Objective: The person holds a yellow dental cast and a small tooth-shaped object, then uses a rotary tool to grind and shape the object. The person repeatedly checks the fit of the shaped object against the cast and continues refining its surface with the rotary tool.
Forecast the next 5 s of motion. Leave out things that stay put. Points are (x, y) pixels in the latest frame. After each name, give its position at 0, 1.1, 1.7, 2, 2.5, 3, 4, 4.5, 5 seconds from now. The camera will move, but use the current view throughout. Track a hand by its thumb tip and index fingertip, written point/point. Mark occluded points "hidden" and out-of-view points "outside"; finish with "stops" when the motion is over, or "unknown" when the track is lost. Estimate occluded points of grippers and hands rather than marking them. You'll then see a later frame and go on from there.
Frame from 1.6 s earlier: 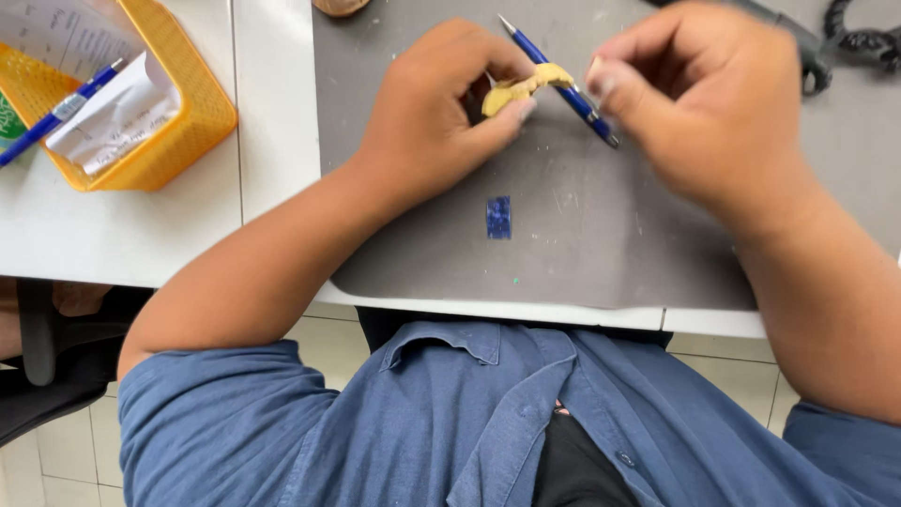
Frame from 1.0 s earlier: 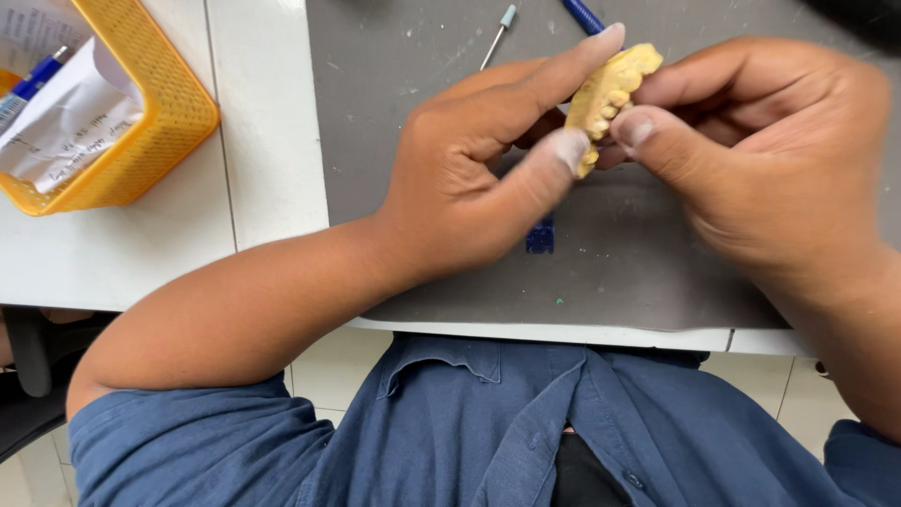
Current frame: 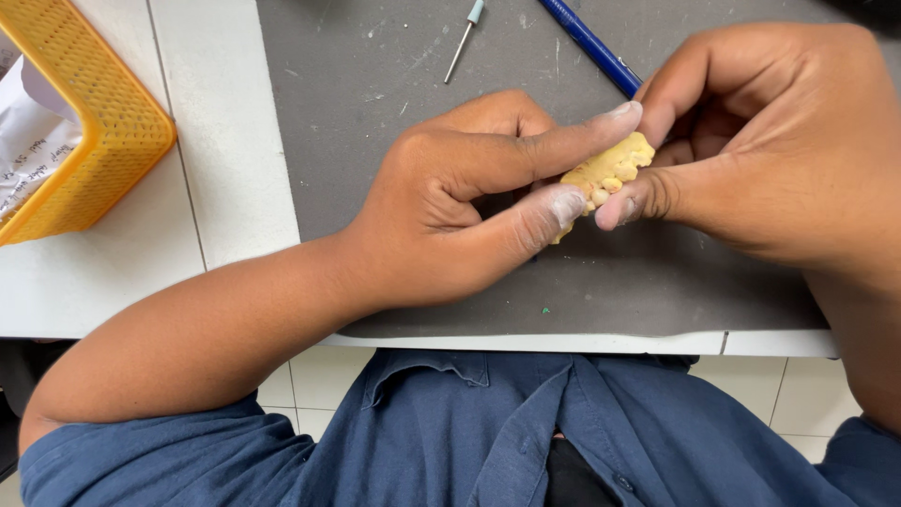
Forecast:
yellow dental cast: (607, 172) (566, 198) (590, 194) (574, 213) (581, 188) (593, 197) (586, 202) (564, 208) (571, 199)
small tooth-shaped crown: (600, 197) hidden hidden (577, 223) (593, 203) (600, 216) (607, 208) (590, 214) (594, 206)
left hand: (572, 204)/(610, 124) (561, 183)/(599, 140) (558, 212)/(593, 166) (555, 197)/(595, 174) (560, 192)/(591, 148) (572, 223)/(593, 176) (554, 196)/(592, 163) (539, 154)/(591, 171) (526, 176)/(584, 165)
right hand: (604, 198)/(644, 139) (608, 205)/(587, 191) (599, 234)/(588, 196) (635, 241)/(616, 208) (606, 201)/(629, 170) (613, 222)/(638, 191) (628, 214)/(641, 169) (609, 242)/(630, 194) (609, 228)/(631, 192)

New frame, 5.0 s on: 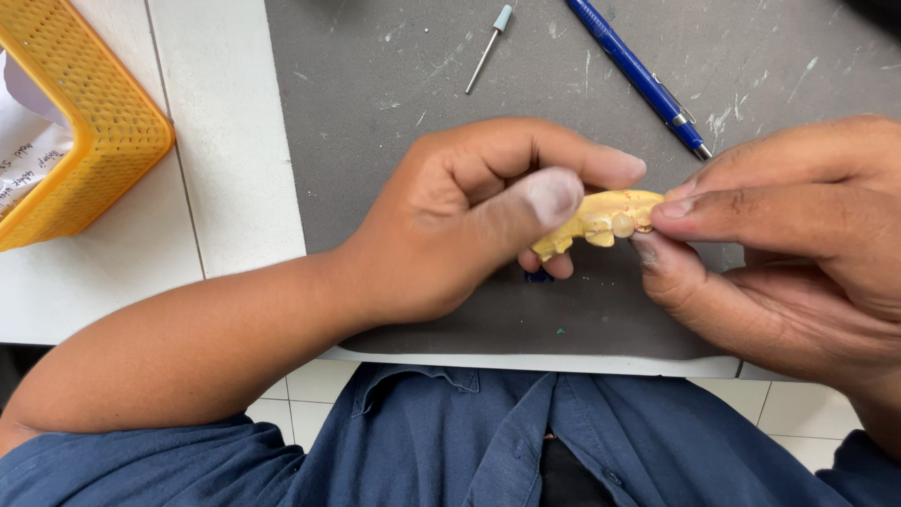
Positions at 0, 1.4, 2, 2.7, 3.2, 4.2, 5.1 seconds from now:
yellow dental cast: (597, 215) (586, 230) (588, 234) (591, 228) (582, 240) (608, 227) (574, 140)
small tooth-shaped crown: (622, 224) (612, 234) (608, 235) (607, 229) (599, 239) (581, 251) (587, 227)
left hand: (553, 193)/(613, 179) (588, 269)/(572, 218) (581, 267)/(566, 228) (585, 259)/(568, 215) (583, 268)/(566, 226) (587, 268)/(574, 238) (575, 229)/(571, 214)
right hand: (635, 245)/(662, 209) (629, 260)/(678, 221) (630, 290)/(671, 237) (618, 271)/(658, 203) (625, 289)/(633, 221) (603, 278)/(603, 225) (622, 231)/(617, 224)

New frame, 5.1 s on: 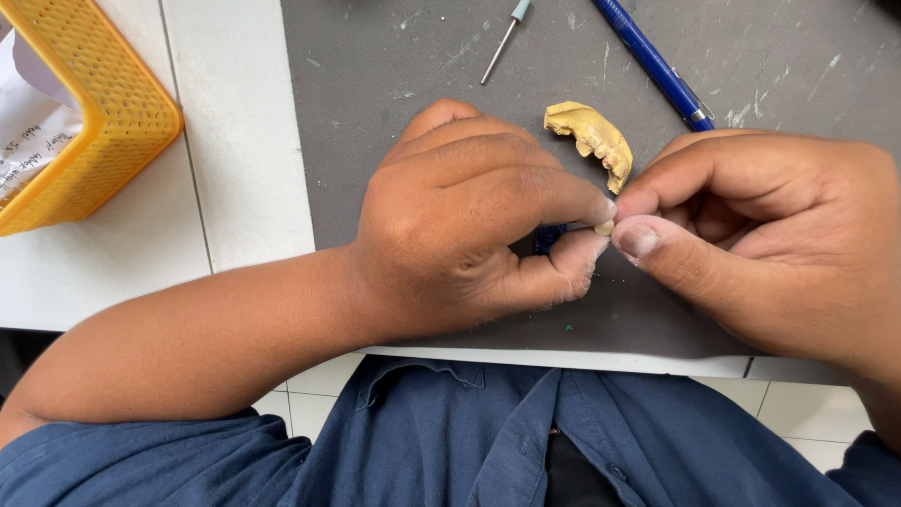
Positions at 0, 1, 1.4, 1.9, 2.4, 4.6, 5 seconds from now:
small tooth-shaped crown: (605, 227) (621, 229) (619, 224) (622, 237) (625, 241) (408, 69) (487, 103)
left hand: (594, 229)/(593, 215) (604, 251)/(610, 217) (592, 237)/(609, 221) (603, 243)/(618, 236) (604, 244)/(616, 241) (384, 108)/(367, 103) (419, 177)/(424, 149)
right hand: (640, 231)/(635, 223) (642, 245)/(641, 231) (626, 256)/(650, 202) (628, 268)/(641, 222) (625, 266)/(652, 219) unknown

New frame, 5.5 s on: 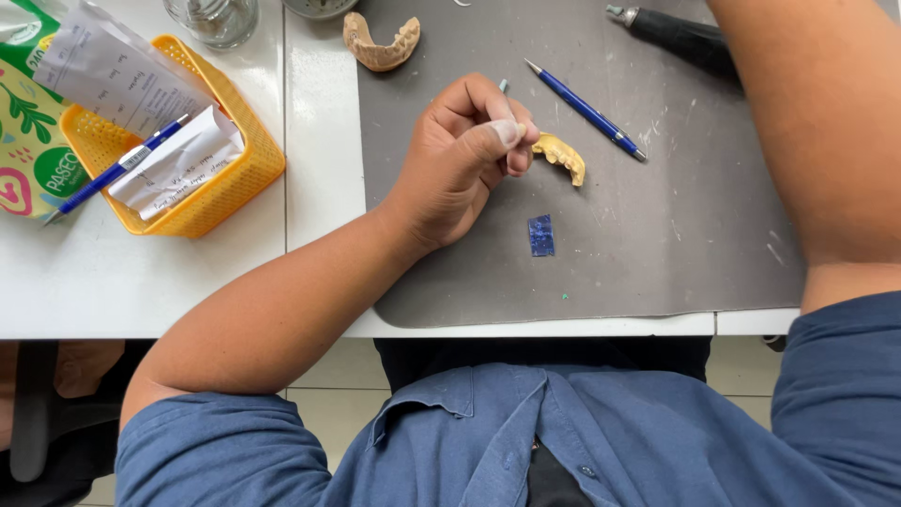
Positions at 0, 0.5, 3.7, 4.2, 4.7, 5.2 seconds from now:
small tooth-shaped crown: (522, 130) (529, 129) hidden hidden hidden (489, 87)
silver rotary dental handpiece: hidden hidden hidden hidden (712, 185) (732, 133)
left hand: (512, 130)/(503, 125) (510, 134)/(531, 120) unknown

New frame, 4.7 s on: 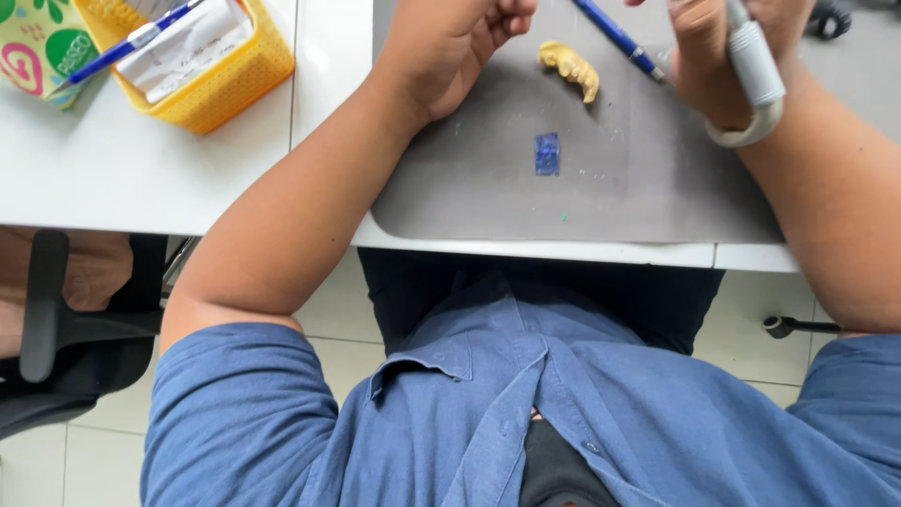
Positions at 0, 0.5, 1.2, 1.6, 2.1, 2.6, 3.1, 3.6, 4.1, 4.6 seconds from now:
small tooth-shaped crown: hidden outside hidden hidden hidden hidden hidden hidden hidden (529, 58)
silver rotary dental handpiece: (750, 54) outside outside (670, 7) (655, 15) (608, 54) (648, 51) (663, 35) (712, 24) outside
left hand: outside outside (541, 10)/outside (531, 19)/(533, 2) (525, 60)/(521, 40) (561, 48)/(561, 39) (572, 26)/(568, 17) (585, 4)/outside (564, 5)/(577, 15) (525, 31)/(519, 6)
right hand: outside outside (670, 7)/outside (668, 16)/outside (653, 24)/outside (641, 50)/(609, 44) (615, 124)/(630, 111) (633, 96)/(656, 92) (599, 59)/(606, 7) outside

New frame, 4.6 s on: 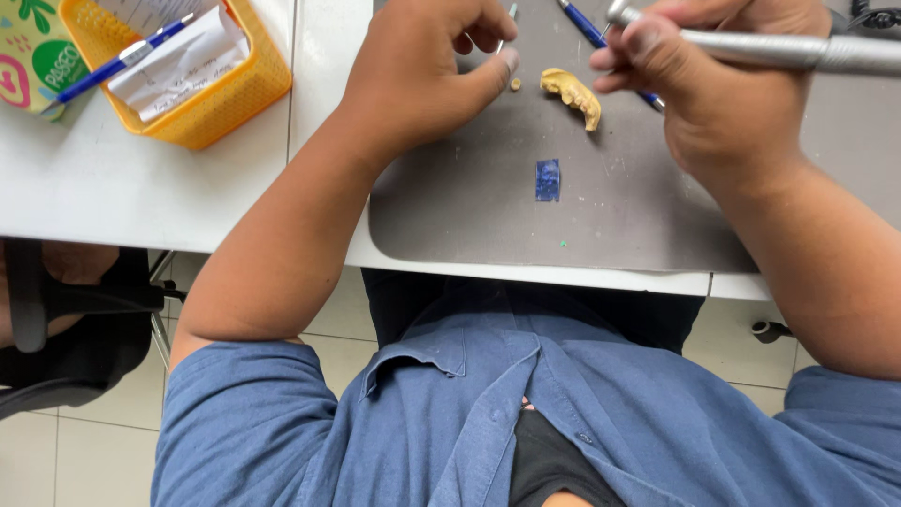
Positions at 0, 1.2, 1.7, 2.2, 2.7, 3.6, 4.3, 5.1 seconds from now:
small tooth-shaped crown: (515, 85) hidden (549, 78) (545, 80) (542, 84) hidden (546, 94) (542, 93)
silver rotary dental handpiece: (760, 49) (765, 26) (671, 67) (668, 80) (676, 91) (675, 72) (665, 83) (643, 104)
left hand: (512, 58)/(506, 30) (531, 73)/(537, 58) (527, 84)/(527, 75) (528, 85)/(528, 75) (528, 88)/(528, 75) (515, 70)/(513, 67) (532, 103)/(529, 88) (524, 102)/(518, 86)
right hand: (644, 30)/(642, 29) (647, 18)/(675, 17) (604, 59)/(618, 40) (591, 62)/(600, 65) (591, 76)/(594, 83) (609, 57)/(622, 40) (589, 75)/(584, 76) (587, 111)/(568, 81)

